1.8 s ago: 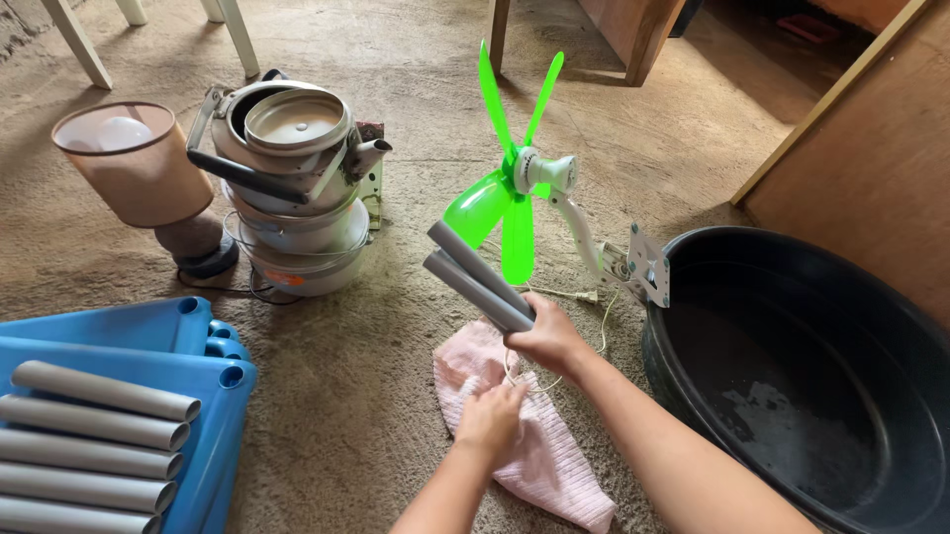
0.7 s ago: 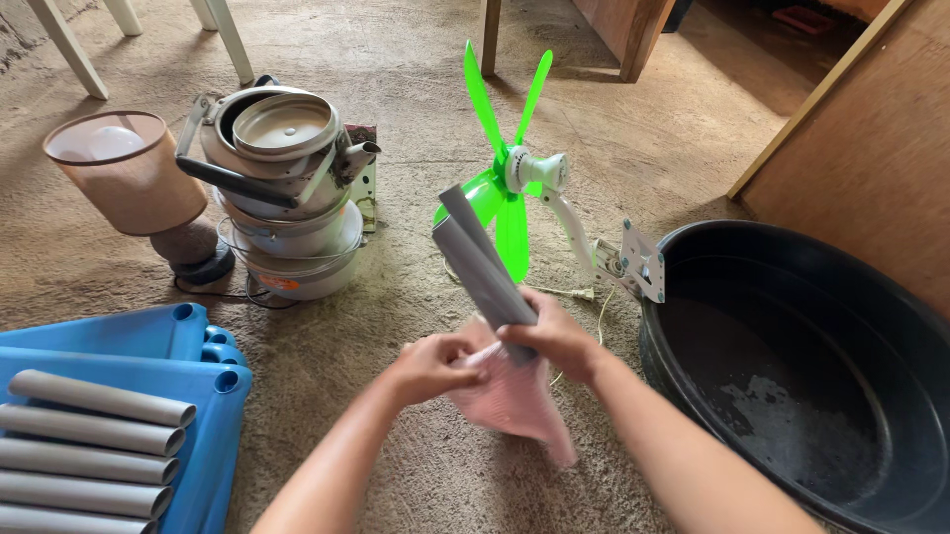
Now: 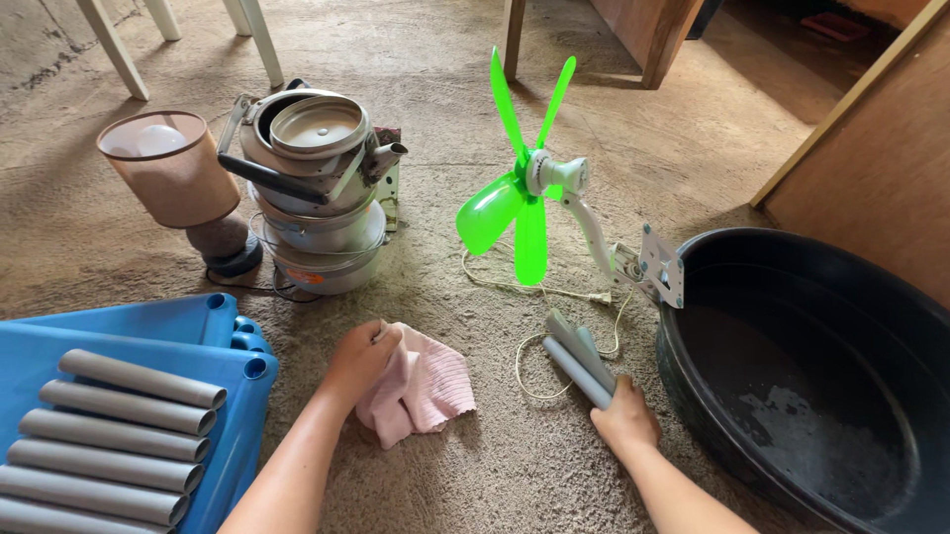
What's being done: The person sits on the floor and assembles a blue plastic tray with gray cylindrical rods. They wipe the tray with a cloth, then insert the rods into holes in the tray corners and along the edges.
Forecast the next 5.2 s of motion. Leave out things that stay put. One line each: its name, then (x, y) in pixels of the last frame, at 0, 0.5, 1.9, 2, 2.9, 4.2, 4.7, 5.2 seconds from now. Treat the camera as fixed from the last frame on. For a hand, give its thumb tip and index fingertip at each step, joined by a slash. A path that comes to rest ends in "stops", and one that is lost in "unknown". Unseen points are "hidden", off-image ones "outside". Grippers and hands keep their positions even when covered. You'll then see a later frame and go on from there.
bunch of three gray rods: (580, 360) (566, 360) (570, 390) stops
pair of gray rods: (135, 393) (135, 393) (142, 393) (143, 391) (405, 310) (615, 368) (622, 381) (622, 381)
left hand: (395, 332)/(391, 342) (395, 346)/(391, 350) (101, 416)/(129, 403) (100, 414)/(128, 401) (336, 315)/(349, 313) (424, 350)/(429, 351) (362, 361)/(370, 359) (184, 378)/(203, 376)
right hand: (597, 413)/(620, 385) (564, 409)/(605, 383) (193, 431)/(192, 391) (201, 431)/(201, 391) (450, 356)/(454, 306) (617, 412)/(652, 385) (479, 361)/(485, 344) (286, 391)/(297, 371)

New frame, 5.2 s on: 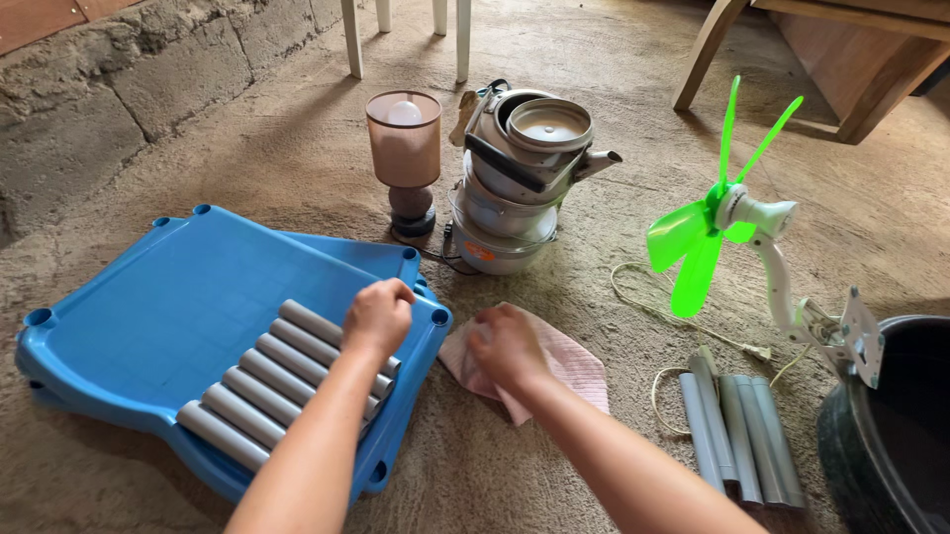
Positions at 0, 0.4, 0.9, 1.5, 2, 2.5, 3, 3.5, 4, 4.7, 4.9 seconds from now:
pair of gray rods: (332, 346) (342, 344) (345, 334) (457, 296) (711, 382) (726, 408) (732, 415) (740, 423) stops
pair of gray rods: (300, 381) (300, 381) (300, 381) (300, 381) (300, 381) (300, 381) (300, 381) (319, 383) (338, 351) (560, 323) (621, 337)
left hand: (400, 297)/(409, 300) (344, 310)/(354, 310) (324, 315)/(334, 315) (393, 293)/(402, 285) (570, 326)/(577, 318) (551, 335)/(556, 325) (505, 323)/(513, 317) (327, 401)/(366, 376) (363, 370)/(375, 340) (579, 344)/(588, 335) (607, 338)/(634, 326)
right hand: (472, 332)/(479, 319) (387, 376)/(378, 347) (385, 371)/(382, 318) (485, 357)/(505, 307) (705, 432)/(748, 414) (724, 458)/(772, 443) (665, 375)/(704, 348) (548, 306)/(570, 266) (548, 324)/(568, 284) (584, 369)/(609, 340) (629, 389)/(659, 362)

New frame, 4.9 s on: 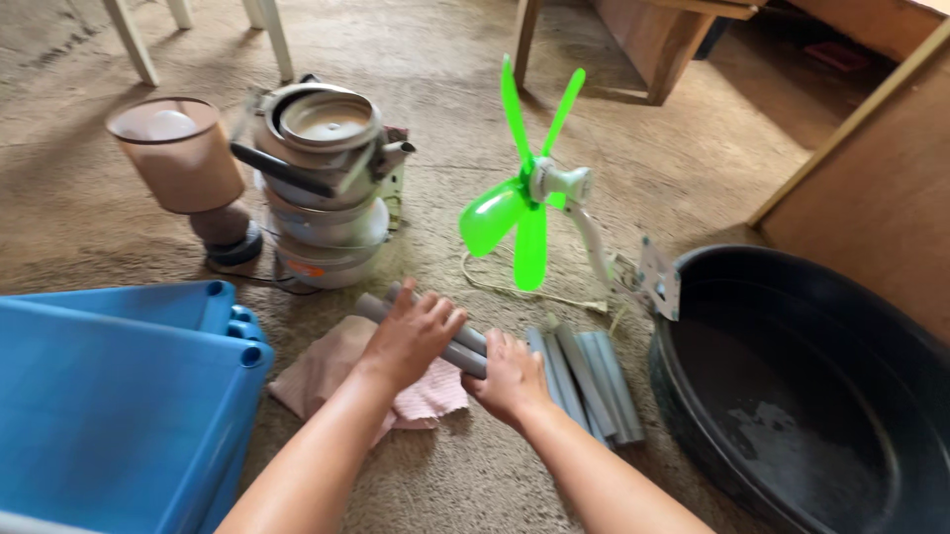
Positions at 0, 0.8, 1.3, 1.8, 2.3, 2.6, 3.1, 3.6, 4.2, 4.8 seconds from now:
pair of gray rods: (430, 332) (605, 358) (595, 383) (595, 383) (595, 383) (595, 383) (595, 383) hidden hidden hidden
pair of gray rods: outside outside outside outside (43, 520) (104, 440) (345, 339) (581, 344) (574, 363) hidden
left hand: (433, 332)/(458, 313) (422, 348)/(456, 311) (389, 355)/(420, 322) (152, 440)/(181, 418) outside/(91, 471) (133, 450)/(157, 415) (373, 345)/(389, 331) (443, 343)/(474, 311) (391, 363)/(414, 329) outside
right hand: (465, 377)/(490, 342) (603, 401)/(650, 387) (560, 362)/(585, 342) (324, 344)/(342, 319) (305, 351)/(327, 335) (278, 386)/(302, 348) (391, 386)/(411, 327) (576, 385)/(618, 371) (552, 371)/(588, 342) (348, 346)/(373, 315)

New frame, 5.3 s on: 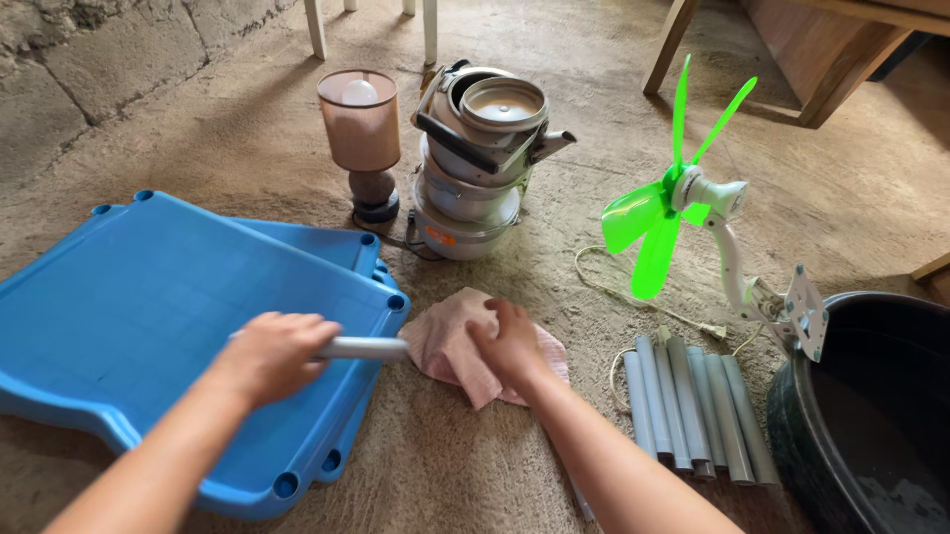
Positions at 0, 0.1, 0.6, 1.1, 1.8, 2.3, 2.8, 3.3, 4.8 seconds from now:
blue plastic tray: (186, 329) (186, 329) (186, 329) (186, 329) (186, 329) (186, 329) (186, 329) (184, 330) (470, 343)
gray rod: (324, 347) (378, 333) (616, 340) (710, 388) (701, 406) hidden hidden hidden hidden
gray rod: (576, 482) (576, 482) (576, 482) (594, 421) (654, 378) hidden hidden hidden hidden
left hand: (322, 363)/(332, 337) (381, 354)/(386, 330) (563, 345)/(584, 310) (571, 406)/(576, 397) (649, 405)/(636, 369) (580, 368)/(574, 336) (305, 347)/(314, 323) (137, 387)/(122, 402) (349, 468)/(359, 416)
right hand: (468, 325)/(487, 306) (458, 341)/(472, 312) (627, 370)/(640, 356) (708, 407)/(730, 402) (706, 404)/(727, 393) (633, 361)/(650, 344) (497, 346)/(510, 317) (461, 386)/(458, 363) (627, 305)/(617, 302)

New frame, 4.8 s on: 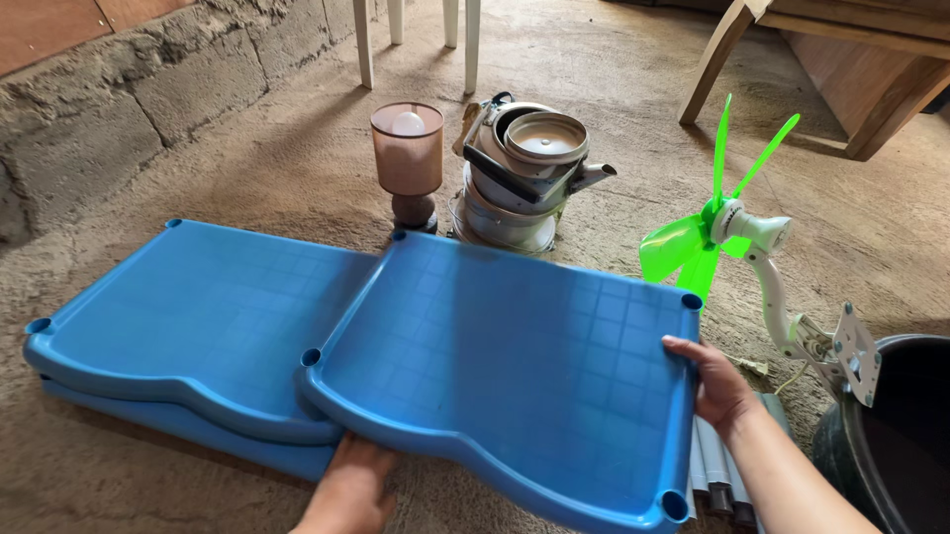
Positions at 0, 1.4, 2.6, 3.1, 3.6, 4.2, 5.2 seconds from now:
pink cloth: (508, 362) (508, 362) (263, 313) (331, 299) stops
blue plastic tray: (512, 371) (484, 465) (503, 440) (509, 420) (492, 412) stops
gray rod: hidden hidden hidden hidden (726, 416) (679, 364) (708, 312)
left hand: (388, 489)/(400, 438) (444, 347)/(441, 344) (299, 345)/(284, 352) (376, 382)/(361, 374) (462, 404)/(475, 368) (528, 386)/(529, 350) (590, 390)/(585, 339)
right hand: (669, 340)/(657, 337) (617, 414)/(615, 420) (628, 343)/(647, 357) (633, 382)/(657, 370) (709, 402)/(716, 398) (714, 373)/(693, 391) (716, 314)/(729, 299)

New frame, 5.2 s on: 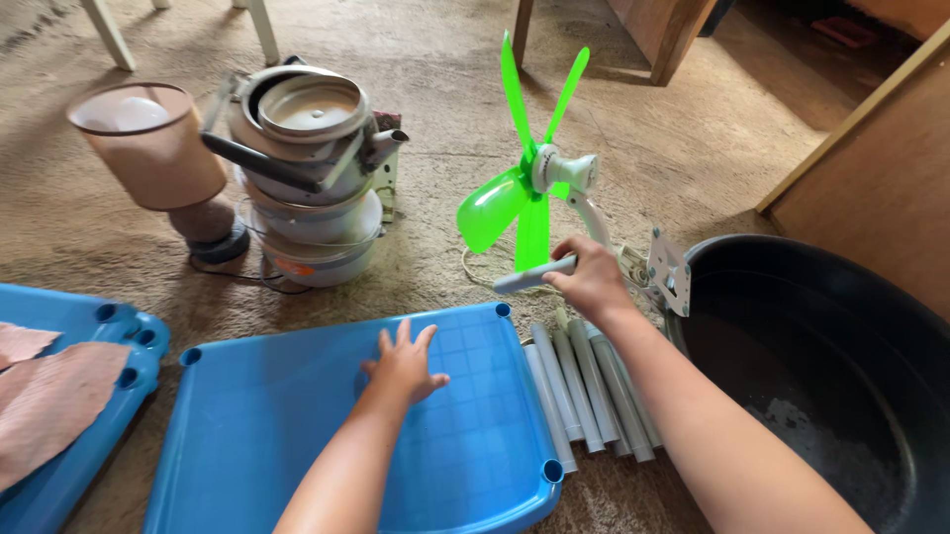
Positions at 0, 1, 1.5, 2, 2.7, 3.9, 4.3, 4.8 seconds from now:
gray rod: (540, 274) (512, 273) (511, 271) (508, 277) (503, 279) (507, 284) (512, 267) (505, 258)
left hand: (446, 386)/(434, 329) (446, 416)/(438, 335) unknown
right hand: (548, 276)/(558, 257) (520, 262)/(518, 247) (510, 261)/(512, 245) (513, 258)/(511, 252) (508, 265)/(510, 262) (496, 278)/(501, 266) (532, 274)/(527, 269) (472, 358)/(502, 319)

